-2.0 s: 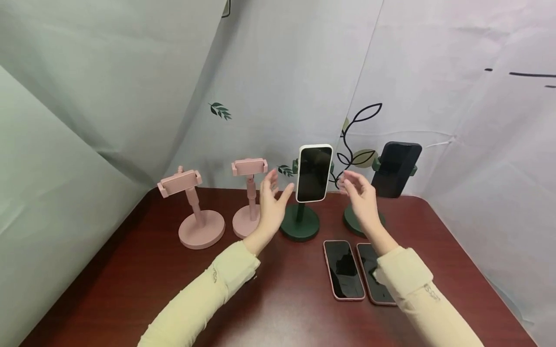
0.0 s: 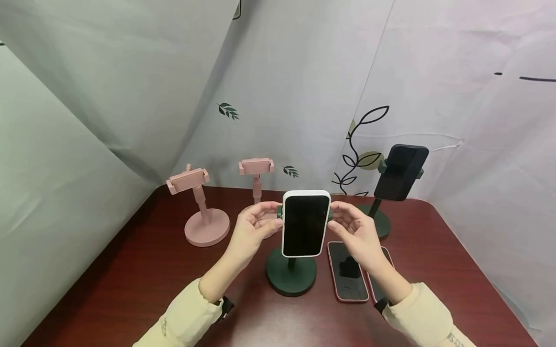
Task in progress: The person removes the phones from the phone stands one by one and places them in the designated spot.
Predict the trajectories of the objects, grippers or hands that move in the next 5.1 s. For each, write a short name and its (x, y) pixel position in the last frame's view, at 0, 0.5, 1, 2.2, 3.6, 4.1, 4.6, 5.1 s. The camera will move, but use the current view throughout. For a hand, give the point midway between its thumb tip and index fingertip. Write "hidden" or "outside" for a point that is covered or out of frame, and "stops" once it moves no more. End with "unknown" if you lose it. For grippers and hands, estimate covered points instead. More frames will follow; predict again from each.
phone in white case: (305, 224) (306, 222) (305, 222) (308, 221) (306, 234) (302, 233) stops
green phone stand: (292, 260) (292, 259) (292, 259) (294, 256) (293, 248) stops
left hand: (279, 216) (279, 215) (277, 214) (285, 219) (285, 222) (285, 222) (295, 217) (296, 215)
right hand: (328, 216) (329, 211) (316, 199) (291, 192) (295, 203) (290, 204) (290, 205) (295, 204)

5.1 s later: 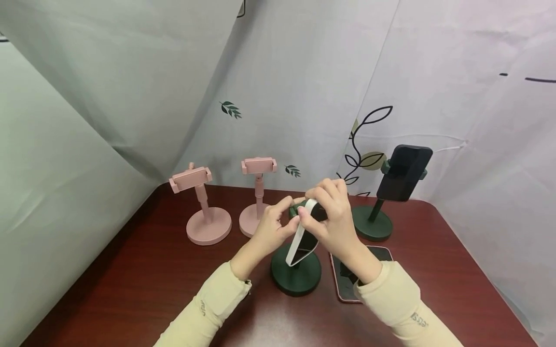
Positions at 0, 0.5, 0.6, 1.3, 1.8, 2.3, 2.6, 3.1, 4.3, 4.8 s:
phone in white case: (304, 234) (309, 234) (308, 235) (353, 235) (381, 237) (406, 249) (415, 256) (415, 259) (417, 274) (419, 268)
left hand: (299, 215) (304, 207) (303, 207) (306, 208) (308, 205) (308, 205) (308, 206) (308, 205) (307, 210) (303, 235)
right hand: (298, 204) (301, 202) (305, 202) (355, 203) (379, 208) (392, 223) (396, 230) (393, 229) (393, 242) (354, 250)

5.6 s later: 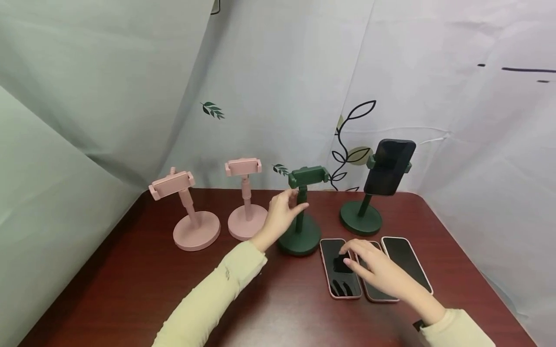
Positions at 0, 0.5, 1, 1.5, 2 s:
green phone stand: (301, 214) (300, 201) (301, 195) stops
left hand: (300, 201) (300, 189) (311, 214) (367, 168) (364, 166)
right hand: (340, 261) (356, 251) (401, 195) (409, 157) (403, 157)

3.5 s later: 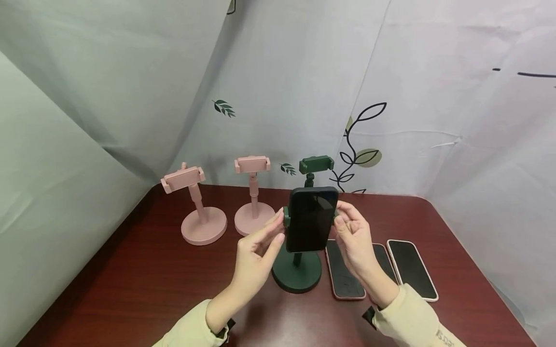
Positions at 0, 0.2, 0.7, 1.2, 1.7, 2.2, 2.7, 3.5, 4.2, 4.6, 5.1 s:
black phone: hidden (311, 219) (302, 222) (303, 221) (303, 220) (303, 226) (306, 230) (305, 232) (303, 233) (309, 228) (372, 205)

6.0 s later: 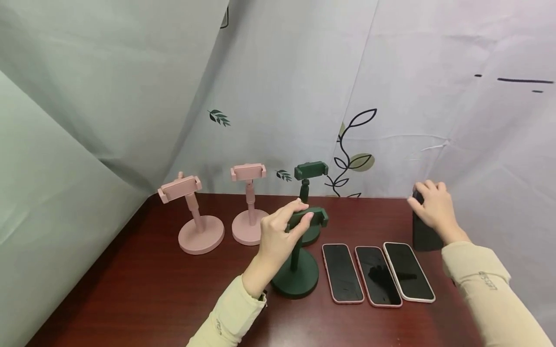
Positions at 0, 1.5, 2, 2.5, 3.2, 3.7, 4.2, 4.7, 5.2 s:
black phone: (427, 223) (437, 267) (439, 270) (444, 274) stops
green phone stand: (296, 254) (295, 253) (295, 252) (295, 253) (296, 252) (312, 236) (348, 215) (357, 209) (355, 207)
left hand: (308, 211) (307, 210) (307, 211) (307, 211) (298, 241) (317, 229) (356, 206) (363, 199) (359, 196)
right hand: (415, 194) (422, 244) unknown

